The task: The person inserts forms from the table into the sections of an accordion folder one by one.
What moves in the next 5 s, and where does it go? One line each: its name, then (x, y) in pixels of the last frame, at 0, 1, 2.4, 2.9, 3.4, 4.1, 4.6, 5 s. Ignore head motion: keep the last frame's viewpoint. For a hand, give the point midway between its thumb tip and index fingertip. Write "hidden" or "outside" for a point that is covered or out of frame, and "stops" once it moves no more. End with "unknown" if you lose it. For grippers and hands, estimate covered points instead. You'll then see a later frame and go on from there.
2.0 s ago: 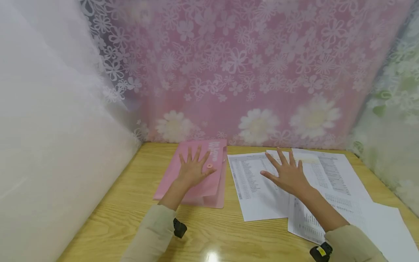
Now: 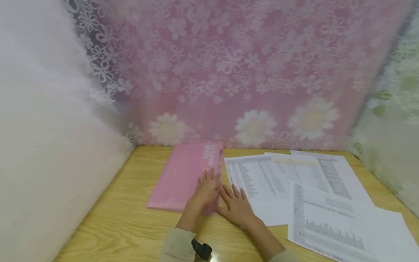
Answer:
left hand: (224, 180) (195, 169) (178, 163) (180, 163) (183, 163) stops

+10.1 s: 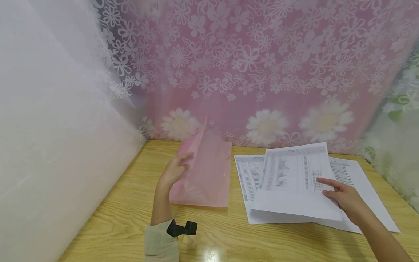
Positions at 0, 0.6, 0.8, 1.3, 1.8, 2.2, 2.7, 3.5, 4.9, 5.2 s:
pink accordion folder: (202, 170) (203, 171) (203, 171) (203, 171) (197, 168) (195, 168) (194, 172) (194, 173) (199, 176) (198, 176)
white printed form: hidden (283, 162) (275, 158) (256, 151) (239, 150) (233, 151) (229, 157) (230, 159) (218, 155) (220, 161)
left hand: (196, 159) (197, 160) (198, 160) (198, 160) (198, 160) (198, 160) (201, 161) (203, 162) (205, 164) (206, 166)

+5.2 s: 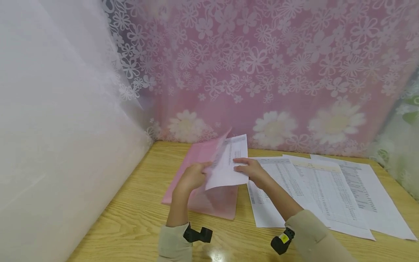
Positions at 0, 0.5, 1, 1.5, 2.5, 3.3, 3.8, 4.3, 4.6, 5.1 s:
white printed form: (227, 163) (230, 164) (225, 161) (223, 160) (220, 163) (210, 158) (212, 159) stops
left hand: (213, 168) (215, 171) (220, 171) (217, 168) (213, 165) (203, 160) (204, 161) stops
right hand: (238, 164) (239, 165) (223, 169) (224, 165) (237, 160) (300, 166) (309, 184) (305, 188) stops

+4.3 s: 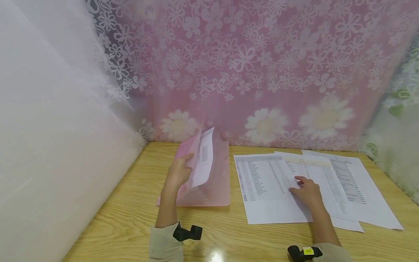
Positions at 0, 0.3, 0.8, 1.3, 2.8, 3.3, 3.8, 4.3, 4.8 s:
white printed form: (270, 186) (270, 187) (269, 187) (270, 187) (270, 179) (271, 167) (273, 162) (276, 159) (271, 156)
right hand: (297, 183) (298, 184) (298, 184) (298, 184) (293, 184) (294, 174) (297, 171) (299, 168) (291, 165)

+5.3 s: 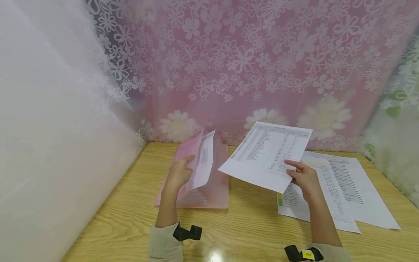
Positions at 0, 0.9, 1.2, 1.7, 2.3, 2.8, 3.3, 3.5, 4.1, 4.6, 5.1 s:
white printed form: (268, 155) (267, 157) (267, 157) (267, 157) (268, 155) (273, 152) (273, 151) (271, 150) (265, 152) (259, 155) (250, 161)
right hand: (288, 165) (288, 166) (289, 166) (288, 166) (289, 165) (293, 162) (292, 161) (291, 161) (286, 162) (282, 164) (273, 167)

